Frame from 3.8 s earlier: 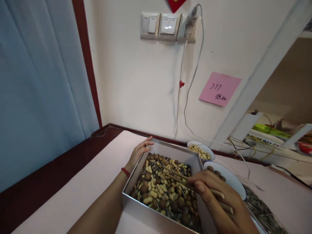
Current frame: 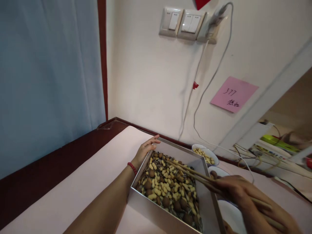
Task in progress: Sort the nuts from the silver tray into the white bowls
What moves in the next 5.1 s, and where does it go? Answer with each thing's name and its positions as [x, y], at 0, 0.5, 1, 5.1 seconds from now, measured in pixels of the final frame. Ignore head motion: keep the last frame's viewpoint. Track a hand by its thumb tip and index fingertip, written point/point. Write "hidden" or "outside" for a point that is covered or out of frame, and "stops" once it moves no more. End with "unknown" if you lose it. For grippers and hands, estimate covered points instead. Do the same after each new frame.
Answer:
pair of wooden chopsticks: [210, 183] [221, 187] [237, 193] hidden

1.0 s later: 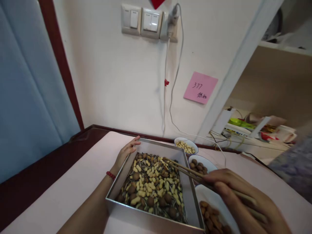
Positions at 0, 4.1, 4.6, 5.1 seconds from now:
pair of wooden chopsticks: [202, 178] hidden [273, 177] [240, 183]

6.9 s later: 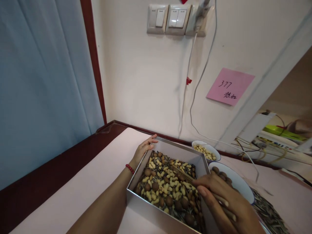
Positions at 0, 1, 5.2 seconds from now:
right hand: [200, 189]/[192, 186] [209, 187]/[198, 191] unknown

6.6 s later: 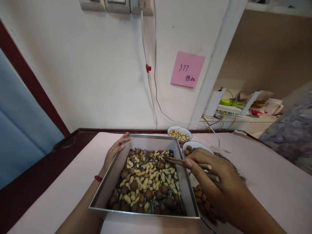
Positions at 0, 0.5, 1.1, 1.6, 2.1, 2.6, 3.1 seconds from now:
pair of wooden chopsticks: [189, 166] [294, 155] [165, 181] [175, 171] [149, 153] [172, 150] [160, 157]
right hand: [186, 159]/[187, 172] [305, 151]/[293, 151] [166, 182]/[160, 188] [181, 174]/[172, 165] [147, 144]/[149, 150] [175, 139]/[175, 144] [160, 143]/[162, 150]

